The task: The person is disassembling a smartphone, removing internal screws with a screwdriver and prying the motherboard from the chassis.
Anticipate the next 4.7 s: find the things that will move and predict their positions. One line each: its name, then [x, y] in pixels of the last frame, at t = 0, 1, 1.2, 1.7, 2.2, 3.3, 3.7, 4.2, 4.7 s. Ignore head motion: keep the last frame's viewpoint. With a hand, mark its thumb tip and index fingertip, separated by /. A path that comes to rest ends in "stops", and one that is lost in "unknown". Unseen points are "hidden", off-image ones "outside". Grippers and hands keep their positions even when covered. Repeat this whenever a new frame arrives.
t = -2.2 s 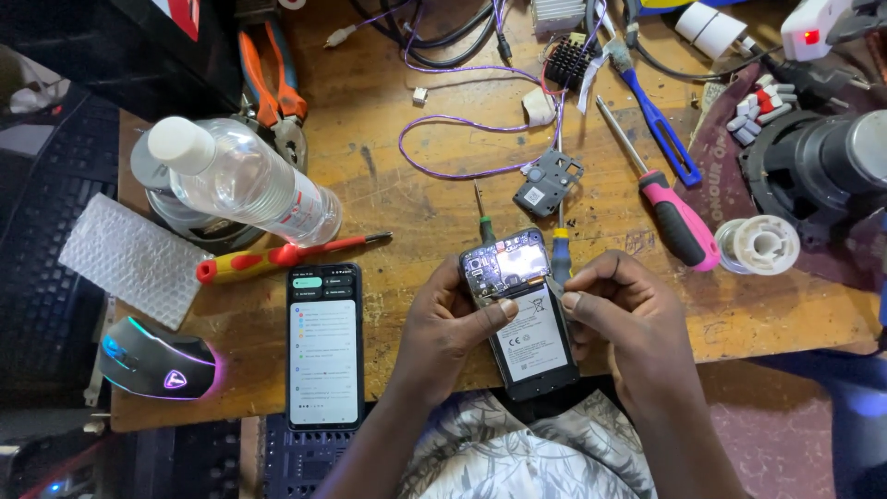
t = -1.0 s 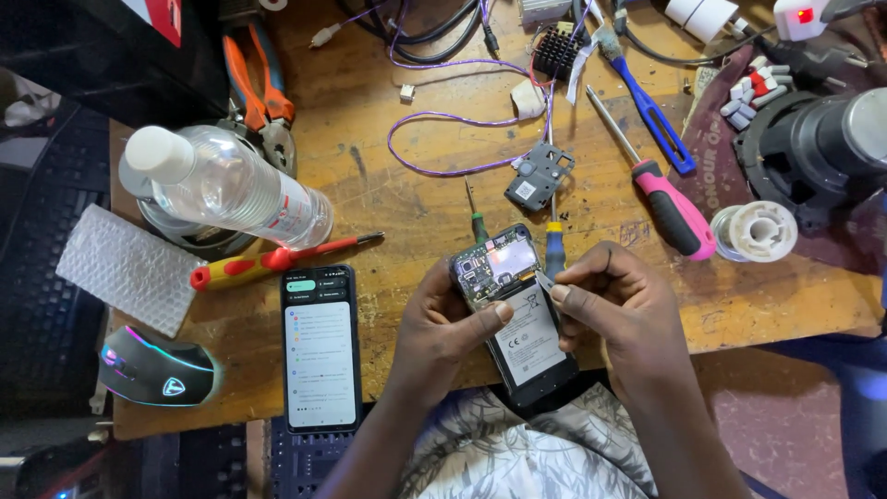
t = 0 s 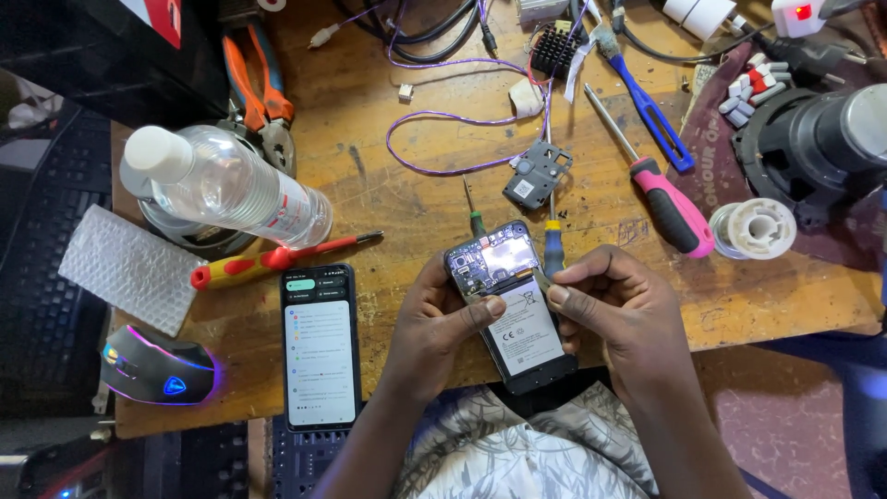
small metal tweezers: [542, 283] [543, 294] [524, 298] [524, 291] [534, 287] [528, 277] [521, 275] [513, 277] [506, 278]
left hand: [500, 305]/[490, 263] [502, 297]/[491, 261] [500, 295]/[491, 257] [501, 294]/[489, 256] [500, 291]/[489, 256] [494, 295]/[494, 247] [494, 285]/[494, 245] stops
right hand: [551, 294]/[562, 286] [553, 307]/[560, 293] [532, 311]/[538, 304] [540, 299]/[536, 291] [550, 295]/[540, 287] [535, 285]/[529, 265] [531, 274]/[519, 254] [532, 281]/[510, 262] [523, 308]/[508, 289]

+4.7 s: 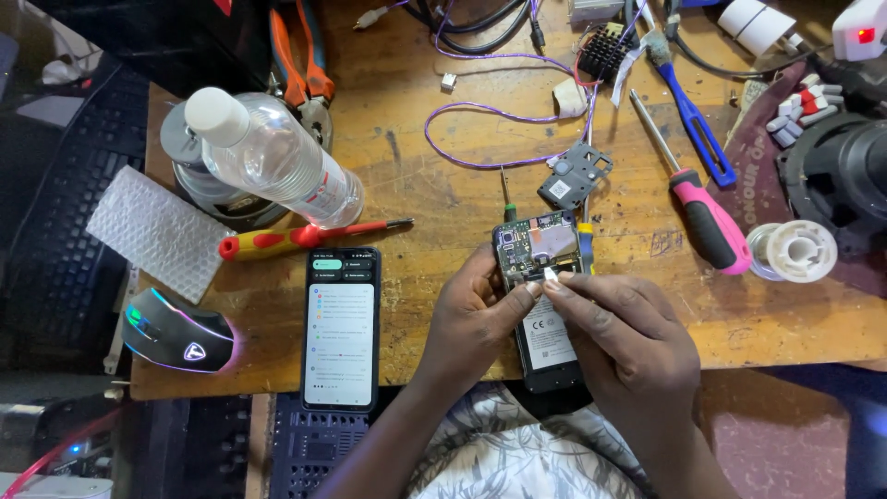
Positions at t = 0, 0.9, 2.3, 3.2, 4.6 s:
right hand: [565, 308]/[552, 287] [572, 317]/[556, 291] [562, 318]/[552, 293] [553, 320]/[546, 280] [578, 299]/[586, 276]

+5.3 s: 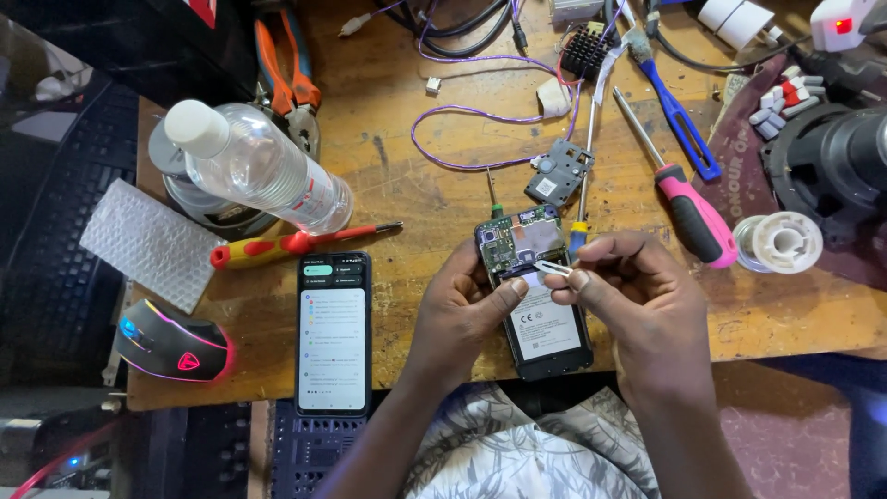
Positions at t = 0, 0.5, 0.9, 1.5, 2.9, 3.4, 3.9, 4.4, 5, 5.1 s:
opened smartphone with exposed board and battery: [535, 292] [534, 298] [534, 303] [518, 302] [524, 299] [521, 298] [522, 297] [524, 298] [521, 288] [522, 287]
small metal tweezers: [554, 269] [612, 256] [600, 251] hidden [514, 277] [502, 282] [493, 296] [501, 277] [488, 281] [487, 282]
left hand: [525, 283]/[520, 236] [521, 281]/[518, 234] [523, 286]/[524, 243] [513, 281]/[515, 234] [504, 287]/[514, 244] [501, 286]/[514, 239] [489, 274]/[508, 235] [496, 279]/[513, 234] [511, 284]/[517, 235] [508, 287]/[511, 231]
right hand: [573, 274]/[587, 260] [639, 267]/[631, 254] [617, 262]/[614, 243] [615, 306]/[615, 287] [537, 287]/[534, 279] [521, 291]/[523, 288] [508, 305]/[505, 300] [517, 287]/[518, 279] [502, 299]/[502, 292] [503, 305]/[500, 296]

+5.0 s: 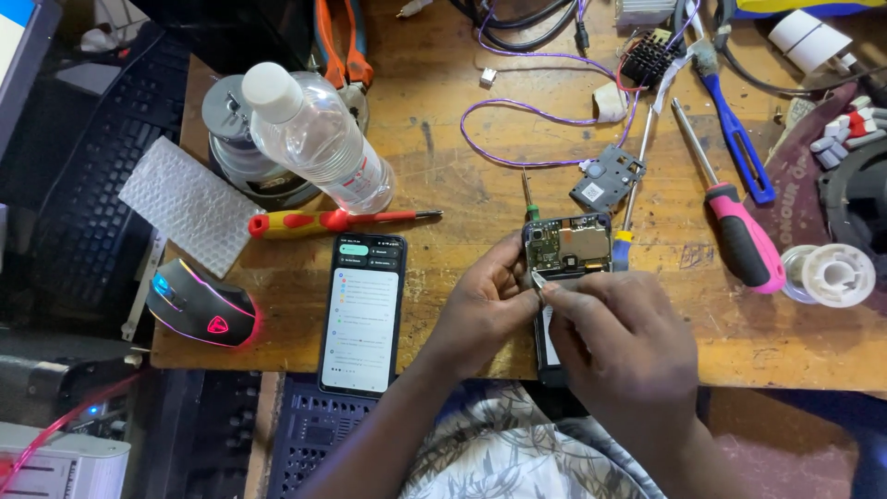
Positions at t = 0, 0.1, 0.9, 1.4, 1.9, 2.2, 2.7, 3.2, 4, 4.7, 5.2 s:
opened smartphone with exposed board and battery: [568, 291] [568, 290] [571, 295] [572, 298] [572, 297] [572, 300] [572, 307] [574, 304] [580, 304] [586, 310] [586, 308]
small metal tweezers: [539, 280] [538, 281] [538, 290] [578, 281] [574, 276] [569, 276] [574, 290] [580, 288] stops
left hand: [559, 286]/[569, 237] [555, 289]/[562, 232] [537, 286]/[563, 239] [540, 279]/[557, 244] [540, 285]/[562, 242] [546, 276]/[562, 234] [555, 291]/[568, 241] [563, 290]/[568, 238] [573, 292]/[572, 242] [575, 283]/[580, 225] [570, 278]/[576, 224]
right hand: [552, 300]/[553, 293] [552, 306]/[550, 296] [541, 318]/[543, 298] [601, 295]/[602, 286] [578, 301]/[590, 287] [563, 311]/[569, 284] [573, 309]/[574, 283] [595, 300]/[622, 305] [586, 293]/[602, 290] [592, 300]/[594, 287] [594, 316]/[592, 299]

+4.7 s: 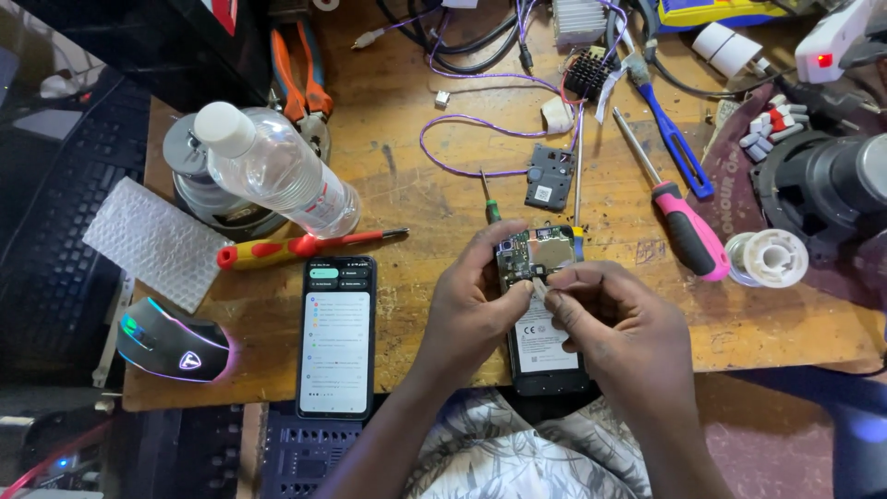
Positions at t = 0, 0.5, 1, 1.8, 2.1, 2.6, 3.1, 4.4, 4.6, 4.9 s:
small metal tweezers: [541, 288] [541, 289] [554, 279] [555, 277] [549, 278] [556, 280] [562, 281] [549, 273] [544, 273] [552, 275]
right hand: [548, 300]/[549, 287] [552, 314]/[549, 299] [560, 292]/[572, 289] [558, 289]/[574, 280] [550, 284]/[563, 279] [561, 293]/[574, 295] [572, 296]/[591, 291] [545, 283]/[566, 286] [541, 284]/[561, 280] [550, 286]/[568, 286]

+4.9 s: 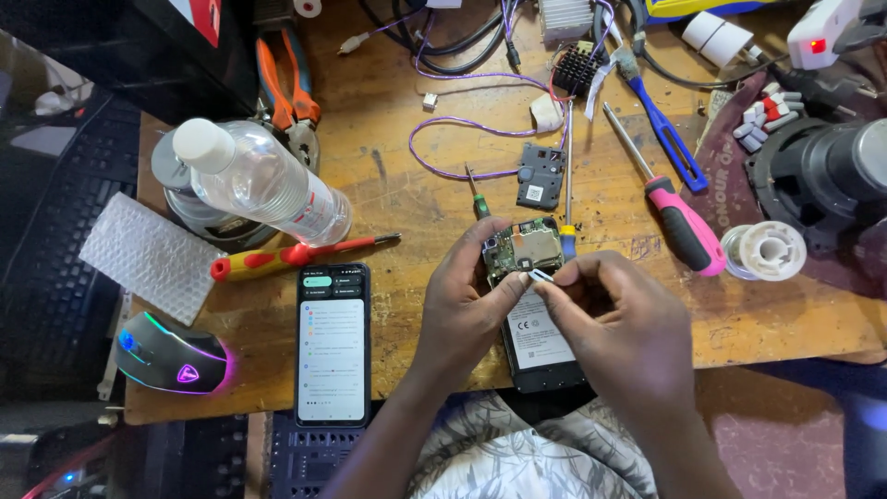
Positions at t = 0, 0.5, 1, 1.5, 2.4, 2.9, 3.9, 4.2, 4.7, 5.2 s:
opened smartphone with exposed board and battery: [534, 304] [538, 306] [535, 302] [533, 302] [534, 308] [536, 313] [532, 315] [510, 320] [454, 353] [472, 336]
small metal tweezers: [542, 277] [615, 256] hidden hidden hidden hidden [617, 261] [617, 261] hidden hidden
small green precision screwdriver: [480, 207] [480, 207] [480, 207] [480, 207] [480, 207] [480, 207] [480, 207] [480, 207] [487, 232] [546, 235]
left hand: [523, 273]/[510, 225] [523, 275]/[511, 227] [524, 275]/[510, 227] [527, 279]/[503, 226] [532, 289]/[511, 235] [535, 296]/[511, 242] [533, 297]/[514, 246] [514, 297]/[495, 239] [461, 319]/[453, 251] [471, 295]/[450, 245]
right hand: [541, 288]/[559, 287] [623, 272]/[636, 268] [550, 265]/[560, 240] [556, 261]/[563, 251] [562, 267]/[569, 254] [572, 278]/[582, 264] [670, 251]/[675, 224] [655, 266]/[644, 243] [508, 264]/[495, 221] [530, 314]/[524, 221]

